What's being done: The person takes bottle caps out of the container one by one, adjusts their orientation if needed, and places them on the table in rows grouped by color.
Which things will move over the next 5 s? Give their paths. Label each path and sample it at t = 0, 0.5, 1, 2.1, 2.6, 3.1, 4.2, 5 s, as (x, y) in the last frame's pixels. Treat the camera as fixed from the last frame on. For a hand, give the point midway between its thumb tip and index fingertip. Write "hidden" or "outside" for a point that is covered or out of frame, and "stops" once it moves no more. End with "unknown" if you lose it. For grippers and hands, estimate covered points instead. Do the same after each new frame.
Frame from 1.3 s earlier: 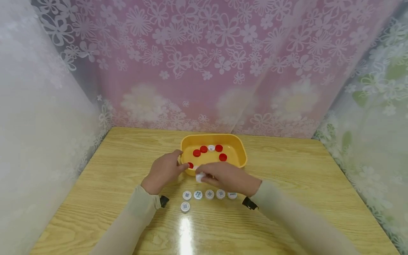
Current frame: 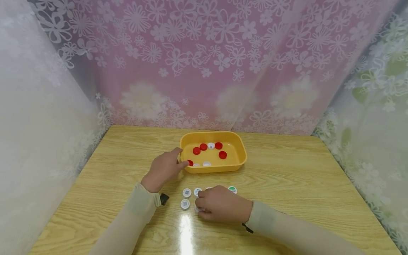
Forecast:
white bottle cap with gray code: (211, 146) (211, 146) (211, 146) (211, 147) hidden hidden (213, 180) (211, 204)
right hand: (205, 211) (203, 207) (196, 211) (221, 149) (220, 152) (214, 153) (214, 182) (218, 204)

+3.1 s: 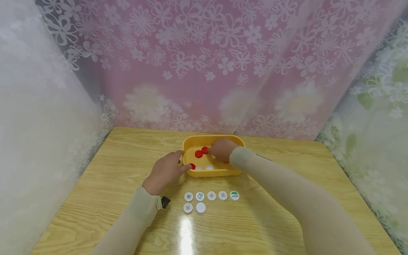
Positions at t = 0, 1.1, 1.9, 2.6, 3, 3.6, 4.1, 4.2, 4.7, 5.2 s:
white bottle cap with gray code: hidden (215, 184) (213, 208) stops
white bottle cap with red print: (209, 168) (209, 168) (209, 168) (209, 168) (209, 168) (209, 168) (209, 168) (209, 168) (212, 160) (225, 196)
right hand: (216, 156) (217, 186) (220, 208) (220, 213) (217, 210) (214, 164) (213, 169) (213, 169) (214, 164) (227, 196)

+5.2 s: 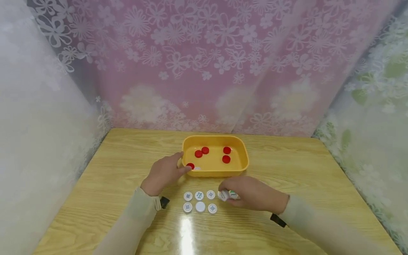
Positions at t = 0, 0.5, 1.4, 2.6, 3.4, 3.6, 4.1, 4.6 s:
white bottle cap with red print: (224, 195) (228, 211) (223, 208) stops
white bottle cap with green print: (197, 169) (197, 169) (197, 169) hidden hidden hidden (211, 159) (230, 179)
right hand: (226, 195) (231, 213) (230, 208) (195, 177) (205, 168) (207, 166) (216, 162) (232, 182)

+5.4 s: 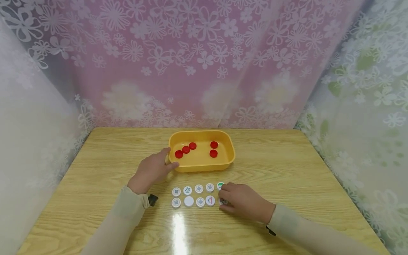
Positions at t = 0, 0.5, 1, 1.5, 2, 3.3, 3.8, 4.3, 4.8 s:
red bottle cap: (214, 153) (214, 153) (214, 153) (214, 153) (212, 154) (183, 211) (180, 226) (176, 226) (175, 221)
right hand: (226, 204) (225, 193) (221, 152) (218, 152) (217, 154) (182, 213) (183, 227) stops

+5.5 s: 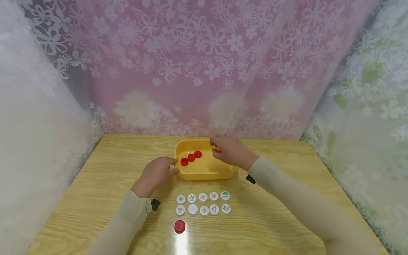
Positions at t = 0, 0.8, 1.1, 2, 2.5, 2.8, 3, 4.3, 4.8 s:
red bottle cap: (219, 152) (218, 153) (217, 153) (192, 206) (193, 224) stops
right hand: (217, 151) (223, 155) (221, 156) (194, 207) (200, 224) (199, 224) (201, 224) (192, 194) (192, 159)

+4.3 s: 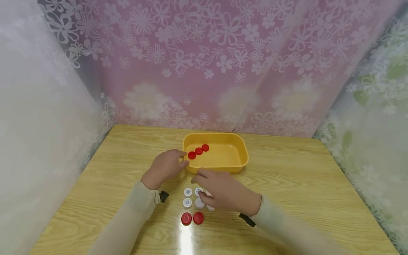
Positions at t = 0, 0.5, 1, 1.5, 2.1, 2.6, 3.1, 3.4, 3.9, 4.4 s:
red bottle cap: (199, 151) (199, 151) (199, 151) (201, 154) (201, 152) (214, 212) (213, 218) stops
right hand: (201, 189) (202, 154) (206, 151) (203, 153) (207, 156) (219, 212) (219, 220) (219, 220) (219, 203) (212, 151)

